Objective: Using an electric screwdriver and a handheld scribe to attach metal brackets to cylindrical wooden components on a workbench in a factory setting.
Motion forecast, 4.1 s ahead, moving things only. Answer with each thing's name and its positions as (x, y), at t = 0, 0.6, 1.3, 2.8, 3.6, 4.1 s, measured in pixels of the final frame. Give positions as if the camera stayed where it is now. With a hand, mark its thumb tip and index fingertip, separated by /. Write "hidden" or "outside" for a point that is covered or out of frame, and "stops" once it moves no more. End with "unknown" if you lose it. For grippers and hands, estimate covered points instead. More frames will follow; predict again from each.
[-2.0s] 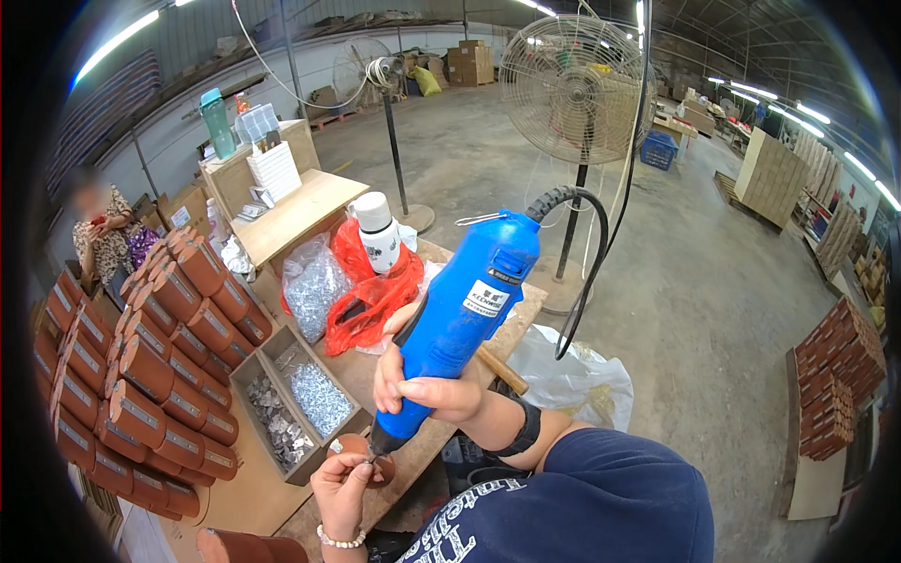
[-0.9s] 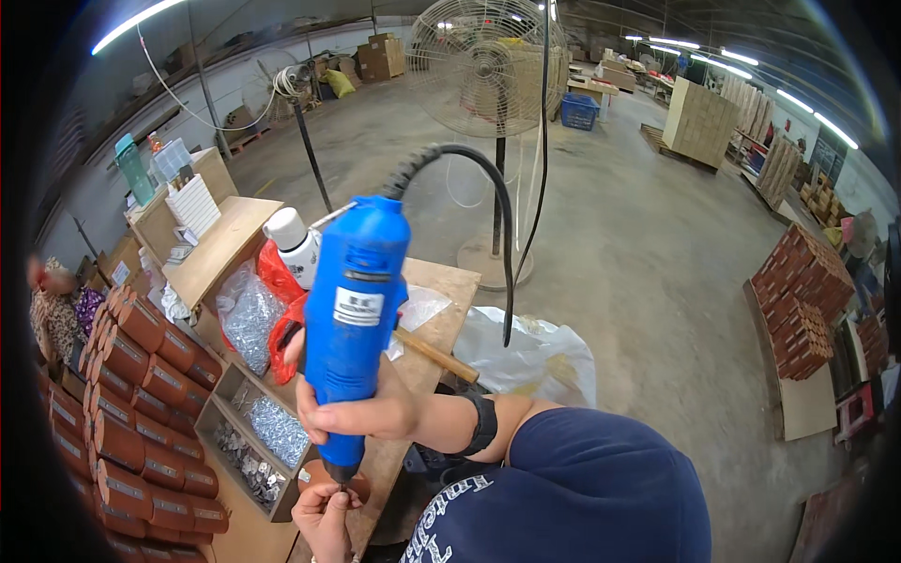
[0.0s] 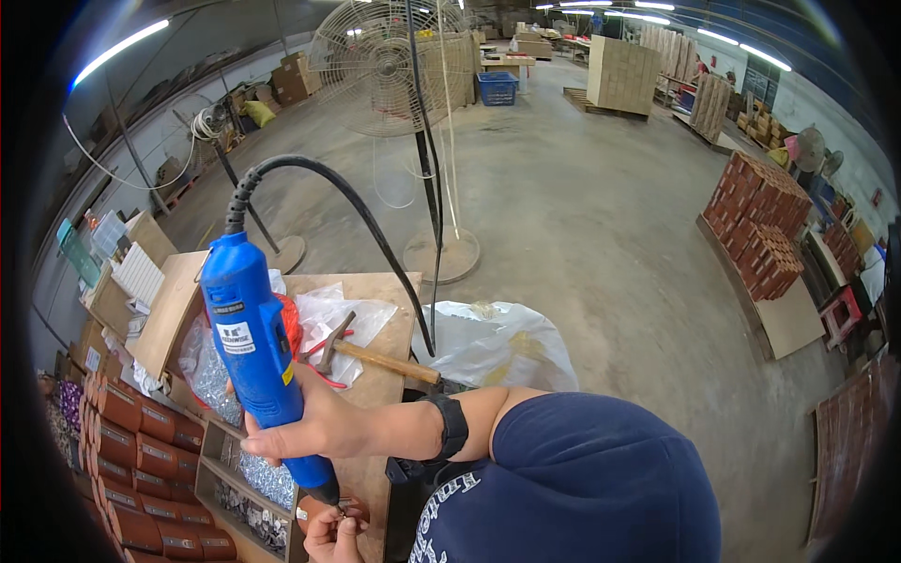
blue electric screwdriver: (262, 363) (269, 394) (269, 436) (270, 398) stops
left hand: (344, 518)/(339, 512) (349, 522)/(350, 520) (329, 518)/(324, 512) (322, 512)/(320, 507) (325, 513)/(324, 511) (330, 516)/(327, 513)
right hand: (251, 451)/(235, 393) (286, 476)/(223, 412) (261, 455)/(217, 403) (269, 448)/(233, 396) (273, 440)/(237, 386) (270, 427)/(235, 379)

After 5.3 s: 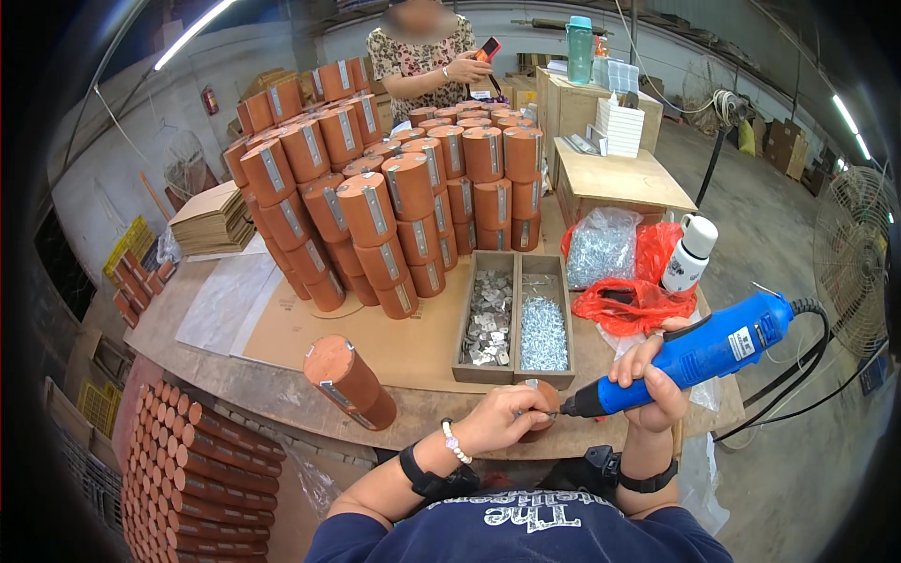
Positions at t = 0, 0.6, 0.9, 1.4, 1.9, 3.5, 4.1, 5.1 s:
blue electric screwdriver: (687, 358) (698, 363) (701, 370) (704, 378) (697, 385) (669, 377) (652, 373) (606, 341)
brown wooden cylinder: (536, 408) (536, 408) (536, 408) (536, 408) (536, 408) (521, 405) stops
left hand: (543, 415)/(543, 413) (533, 405)/(536, 375) (469, 341)/(471, 333) (469, 351)/(470, 341) (469, 349)/(464, 343) (525, 429)/(521, 411) stops
right hand: (652, 371)/(670, 314) (676, 373)/(693, 314) (704, 369)/(717, 306) (710, 378)/(722, 316) (719, 381)/(721, 323) (665, 374)/(676, 317) (618, 379)/(632, 319) (537, 370)/(553, 336)

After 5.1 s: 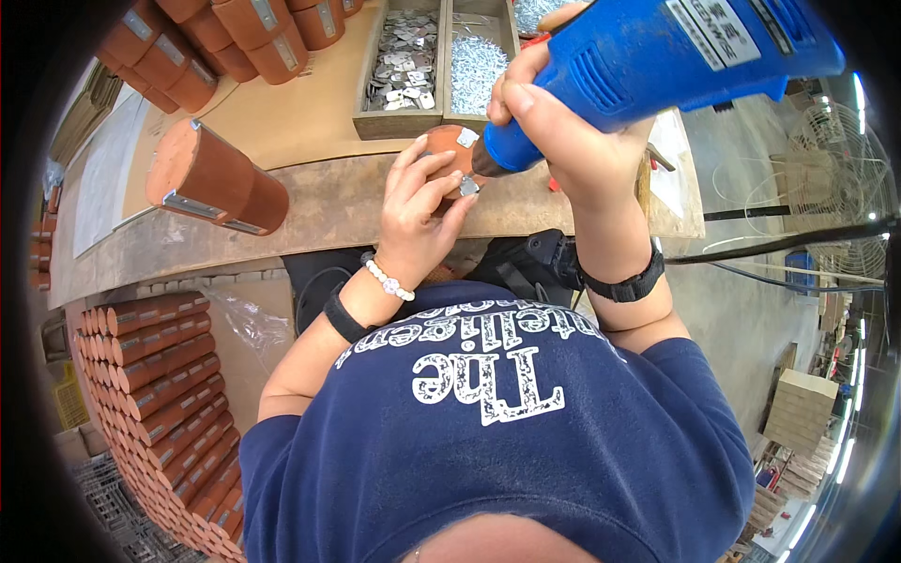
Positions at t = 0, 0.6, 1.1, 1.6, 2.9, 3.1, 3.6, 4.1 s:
blue electric screwdriver: (641, 63) (610, 81) (620, 36) (546, 68) (679, 138) (657, 158) (662, 187) (650, 175)
left hand: (465, 197)/(458, 180) (462, 200)/(455, 182) (463, 190)/(458, 172) (465, 201)/(454, 185) (437, 185)/(421, 152) (382, 170)/(372, 149) (415, 171)/(408, 146) (410, 163)/(413, 147)
right hand: (505, 90)/(538, 38) (511, 87)/(546, 25) (516, 85)/(506, 39) (460, 133)/(478, 58) (668, 102)/(665, 95) (646, 127)/(642, 125) (649, 161)/(647, 153) (622, 160)/(627, 153)

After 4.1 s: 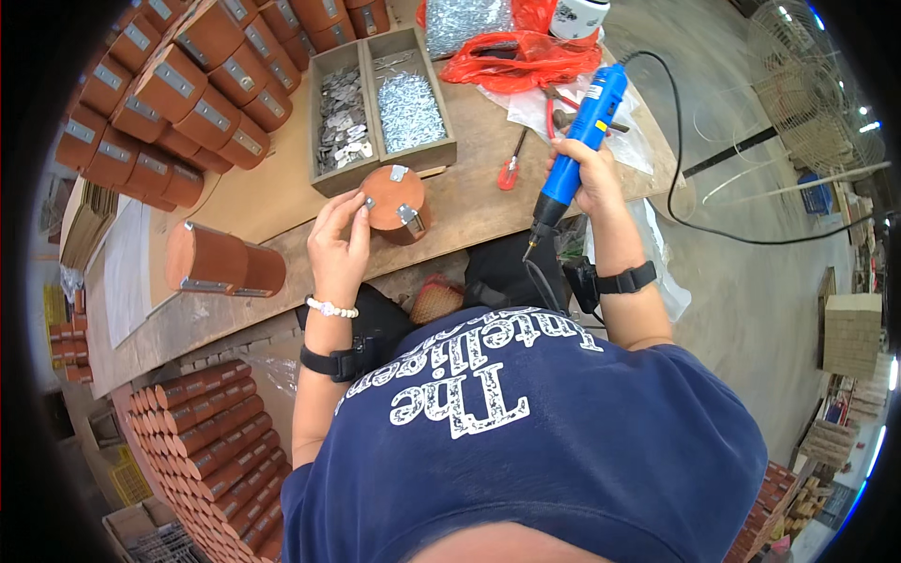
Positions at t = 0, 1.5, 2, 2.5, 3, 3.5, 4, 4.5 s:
blue electric screwdriver: (581, 145) (519, 121) stops
red-handled scribe: (512, 162) (512, 162) (512, 162) (502, 174) (475, 131) (429, 137) (497, 143) (471, 166)
brown wooden cylinder: (394, 203) (396, 205) (395, 205) (397, 197) (395, 199) (399, 199) (367, 220) (387, 217)
left hand: (363, 211)/(362, 196) (375, 205)/(366, 193) (377, 204)/(364, 192) (421, 228)/(401, 201) (410, 221)/(400, 208) (427, 221)/(392, 184) (389, 250)/(367, 205) (407, 250)/(395, 216)
right hand: (556, 140)/(563, 132) (410, 186)/(407, 162) (410, 185)/(408, 166) (514, 180)/(493, 165) (493, 140)/(484, 113) (475, 97)/(457, 67) (539, 103)/(527, 77) (529, 96)/(507, 99)

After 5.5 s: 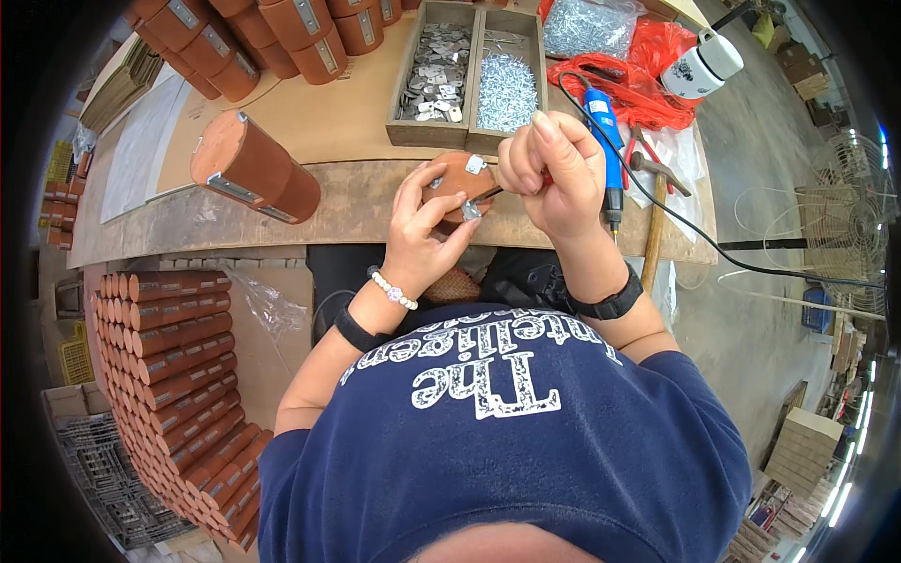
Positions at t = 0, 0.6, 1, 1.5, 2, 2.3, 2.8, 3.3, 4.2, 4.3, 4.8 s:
red-handled scribe: (493, 191) hidden hidden hidden hidden (455, 166) (429, 155) (430, 163) (565, 153) (567, 152) (573, 146)
brown wooden cylinder: (460, 187) (459, 181) (460, 197) (449, 196) (461, 184) (462, 182) (461, 186) (460, 185) (444, 178) (419, 155) (353, 66)
left hand: (468, 220)/(461, 197) (465, 215)/(458, 192) (472, 228)/(461, 205) (468, 219)/(458, 196) (476, 225)/(463, 201) (472, 217)/(460, 194) (476, 222)/(464, 200) (473, 223)/(463, 190) (460, 213)/(419, 189) (441, 188)/(399, 166) (370, 79)/(328, 77)
right hand: (544, 120)/(543, 163) (509, 121)/(513, 158) (473, 159)/(479, 185) (465, 146)/(463, 140) (483, 138)/(503, 138) (487, 125)/(492, 147) (511, 110)/(519, 144) (492, 150)/(503, 174) (569, 178)/(562, 159) (565, 187)/(566, 159) (559, 203)/(564, 189)

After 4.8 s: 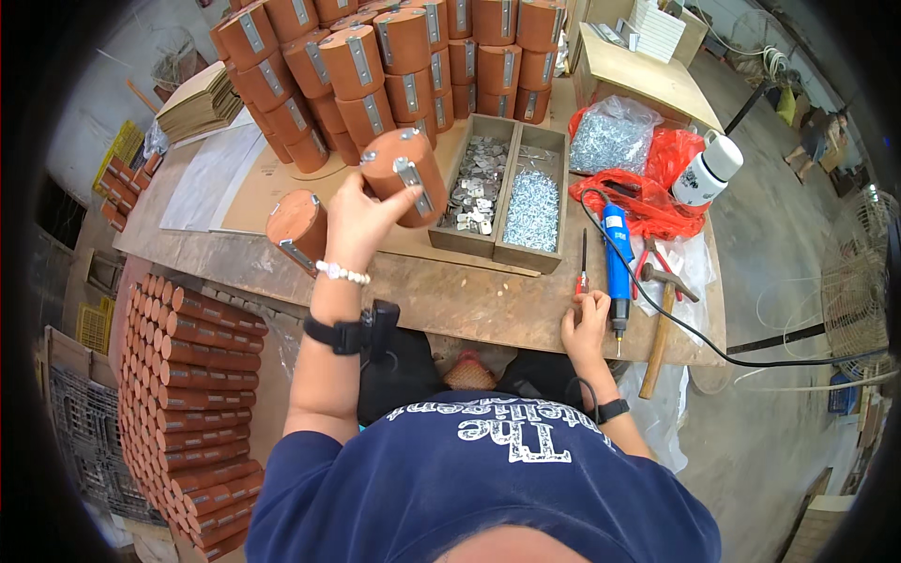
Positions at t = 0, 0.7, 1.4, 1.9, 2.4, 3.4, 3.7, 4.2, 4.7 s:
blue electric screwdriver: (618, 265) (618, 265) (618, 265) (610, 250) (610, 246) (722, 304) (730, 300) (717, 312) (720, 315)
brown wooden cylinder: (404, 176) (413, 154) stops
brown wooden cylinder: (298, 228) (298, 228) (305, 233) (319, 238) (499, 286) (514, 283) stops
left hand: (416, 192)/(383, 181) (429, 164)/(389, 159) (323, 239)/(273, 212) (308, 269)/(284, 210) (491, 312)/(479, 262) (515, 227)/(518, 224) (501, 224)/(504, 224) stops
right hand: (572, 312)/(578, 299) (575, 310)/(578, 305) (583, 291)/(586, 280) (606, 290)/(608, 281) (598, 288)/(617, 269) (687, 310)/(718, 250) (677, 311)/(714, 260) (675, 324)/(709, 273) (680, 326)/(711, 274)

